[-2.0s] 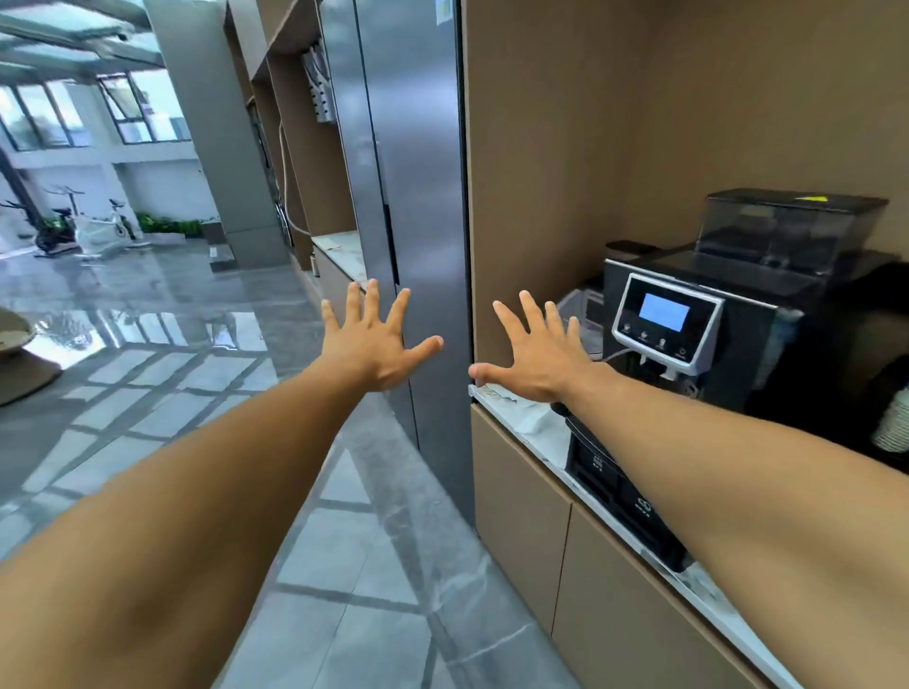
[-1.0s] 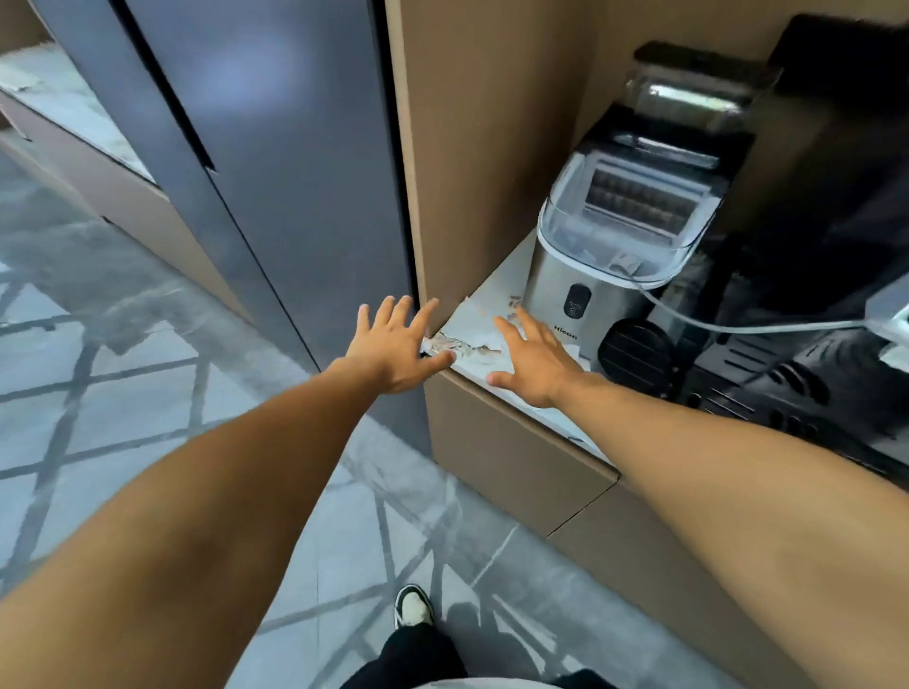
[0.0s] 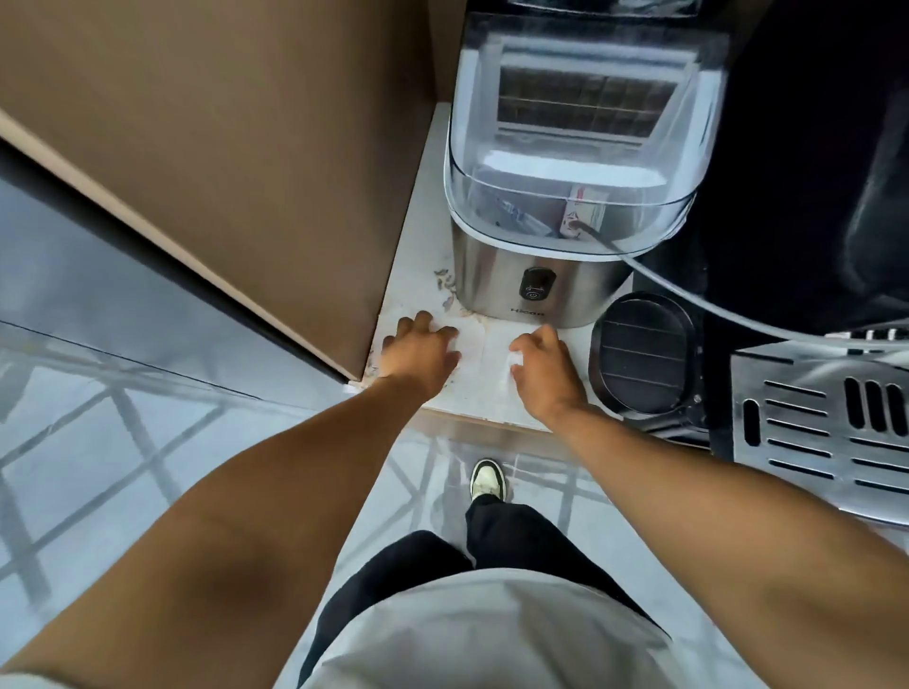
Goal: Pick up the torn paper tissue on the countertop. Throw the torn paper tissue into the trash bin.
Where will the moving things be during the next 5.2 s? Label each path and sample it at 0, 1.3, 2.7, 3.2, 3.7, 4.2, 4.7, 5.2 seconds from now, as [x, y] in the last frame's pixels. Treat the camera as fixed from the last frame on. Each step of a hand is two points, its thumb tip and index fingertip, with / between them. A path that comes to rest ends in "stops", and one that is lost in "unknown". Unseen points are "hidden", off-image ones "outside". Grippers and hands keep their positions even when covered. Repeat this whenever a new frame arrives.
torn white tissue piece: [460, 341] [571, 460] outside outside outside outside outside outside
torn white tissue piece: [508, 367] [620, 525] outside outside outside outside outside outside
left hand: [449, 350]/[450, 333] [538, 458]/[548, 452] outside outside outside outside outside outside
right hand: [522, 366]/[516, 349] [656, 527]/[643, 510] outside outside outside outside outside outside

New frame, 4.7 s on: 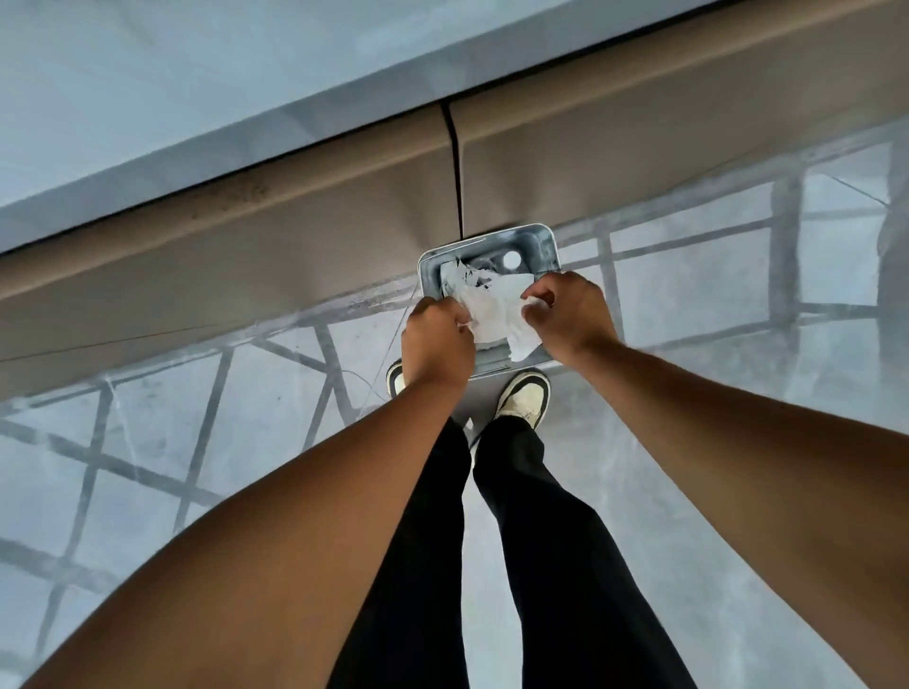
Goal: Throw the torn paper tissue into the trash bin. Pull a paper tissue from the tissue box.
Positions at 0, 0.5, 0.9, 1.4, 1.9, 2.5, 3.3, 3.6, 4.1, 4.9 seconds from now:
left hand: [455, 332]/[467, 323] [465, 316]/[465, 303] [476, 319]/[452, 294] [482, 329]/[429, 274] [432, 410]/[335, 293] unknown
right hand: [534, 303]/[525, 298] [522, 293]/[515, 286] [499, 313]/[521, 270] [480, 319]/[534, 232] [480, 387]/[554, 203] unknown

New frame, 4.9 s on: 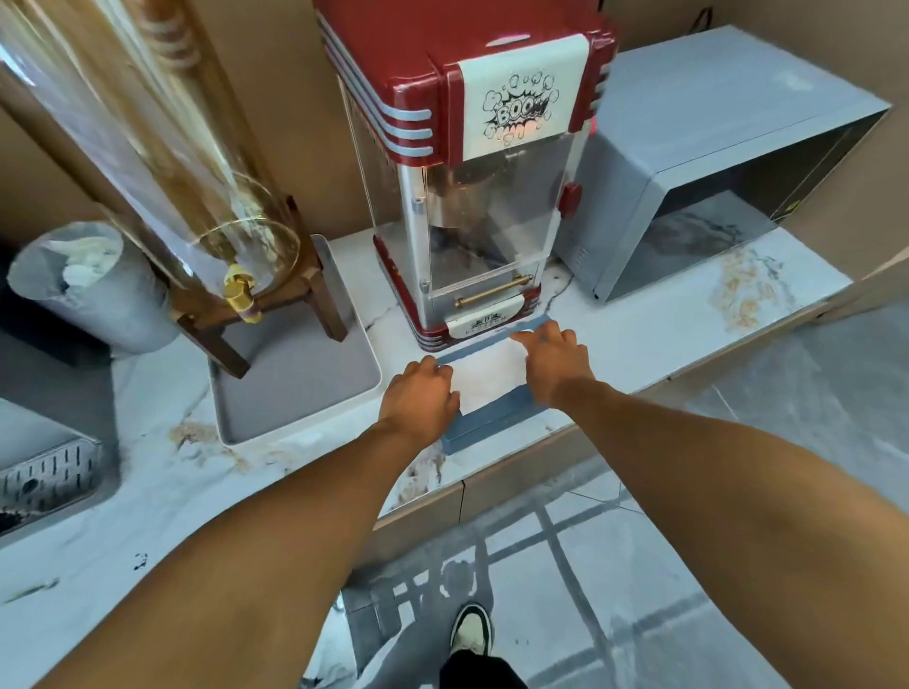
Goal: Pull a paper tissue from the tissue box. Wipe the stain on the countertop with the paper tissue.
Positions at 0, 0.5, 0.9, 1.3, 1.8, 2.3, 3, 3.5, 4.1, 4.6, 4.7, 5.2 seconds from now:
whole white paper tissue: [487, 372] [492, 370] [464, 374] [347, 424] [167, 515] [126, 514] [117, 530] [118, 524] [109, 541] [108, 521] [116, 505] [120, 550]
left hand: [453, 389]/[445, 377] [440, 389]/[446, 385] [410, 390]/[418, 383] [282, 445]/[293, 433] [82, 550]/[100, 534] [48, 556]/[69, 548] [46, 566]/[50, 543] [62, 590]/[65, 543] stops
right hand: [535, 379]/[518, 332] [534, 363]/[522, 343] [513, 352]/[498, 346] [400, 401]/[388, 400] [208, 481]/[208, 476] [180, 494]/[171, 494] [157, 503]/[152, 489] [138, 506]/[134, 502] [140, 522]/[127, 529] [147, 507]/[130, 513] [153, 497]/[140, 501] [154, 540]/[141, 542]

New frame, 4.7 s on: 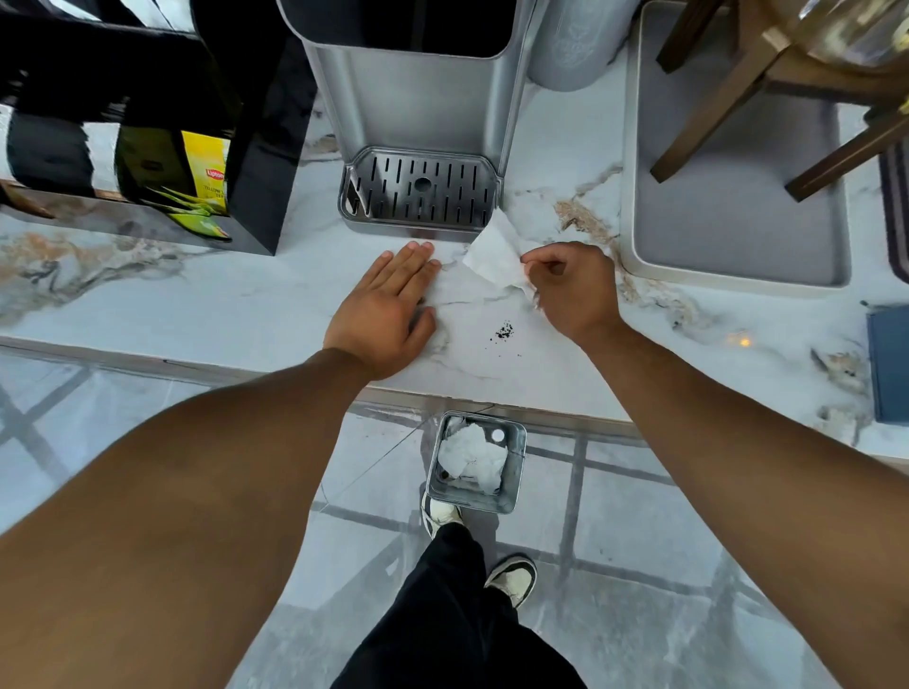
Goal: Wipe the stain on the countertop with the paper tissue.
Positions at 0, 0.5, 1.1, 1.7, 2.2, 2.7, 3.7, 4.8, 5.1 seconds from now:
whole white paper tissue: [496, 254] [483, 303] [499, 279] [495, 349] [506, 402] [464, 273] [565, 258] [574, 255] [476, 279]
right hand: [537, 269]/[522, 265] [520, 314]/[509, 309] [537, 295]/[523, 290] [531, 368]/[523, 366] [539, 413]/[531, 405] [502, 278]/[490, 277] [603, 282]/[588, 278] [608, 281]/[597, 264] [511, 300]/[497, 282]

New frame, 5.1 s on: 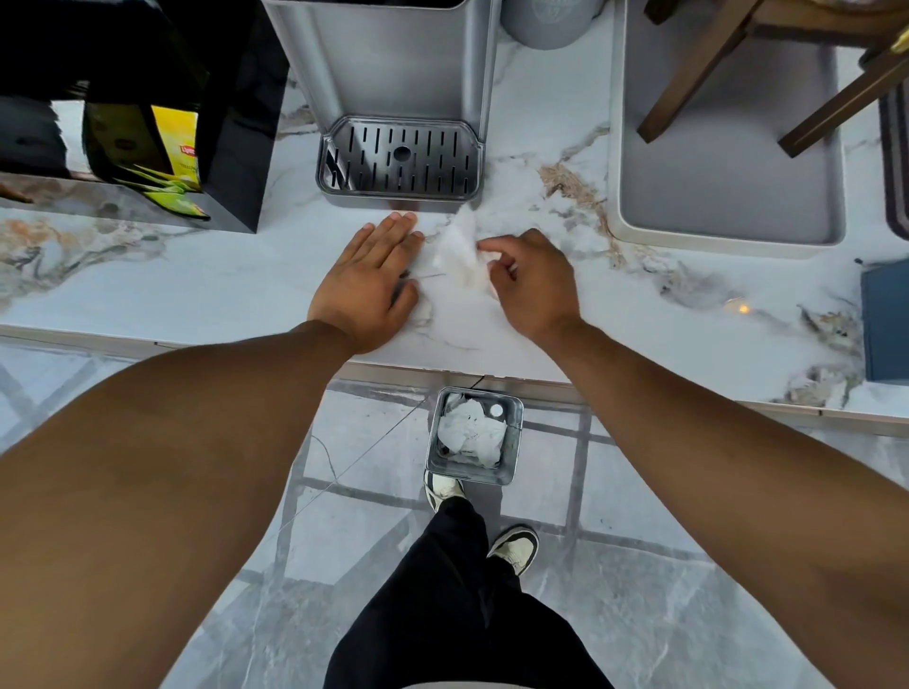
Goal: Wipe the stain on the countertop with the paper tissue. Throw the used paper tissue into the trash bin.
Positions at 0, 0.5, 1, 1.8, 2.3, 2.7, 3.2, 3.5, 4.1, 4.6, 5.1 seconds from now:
whole white paper tissue: [460, 250] [462, 335] [458, 303] [485, 304] [485, 319] [484, 364] [482, 452] [476, 459] [475, 444] stops
left hand: [408, 279]/[412, 233] [412, 280]/[411, 233] [408, 281]/[412, 234] [422, 302]/[407, 301] [417, 322]/[418, 323] [408, 374]/[413, 364] [416, 463]/[401, 440] [414, 464]/[404, 441] [434, 443]/[441, 435] [435, 444]/[440, 436] [443, 451]/[432, 427]
right hand: [496, 270]/[481, 253] [493, 334]/[479, 325] [496, 302]/[497, 259] [552, 296]/[561, 287] [554, 321]/[549, 319] [557, 374]/[556, 367] [544, 473]/[556, 450] [524, 475]/[532, 468] [507, 450]/[507, 448] [506, 450]/[499, 449] [514, 446]/[516, 444]

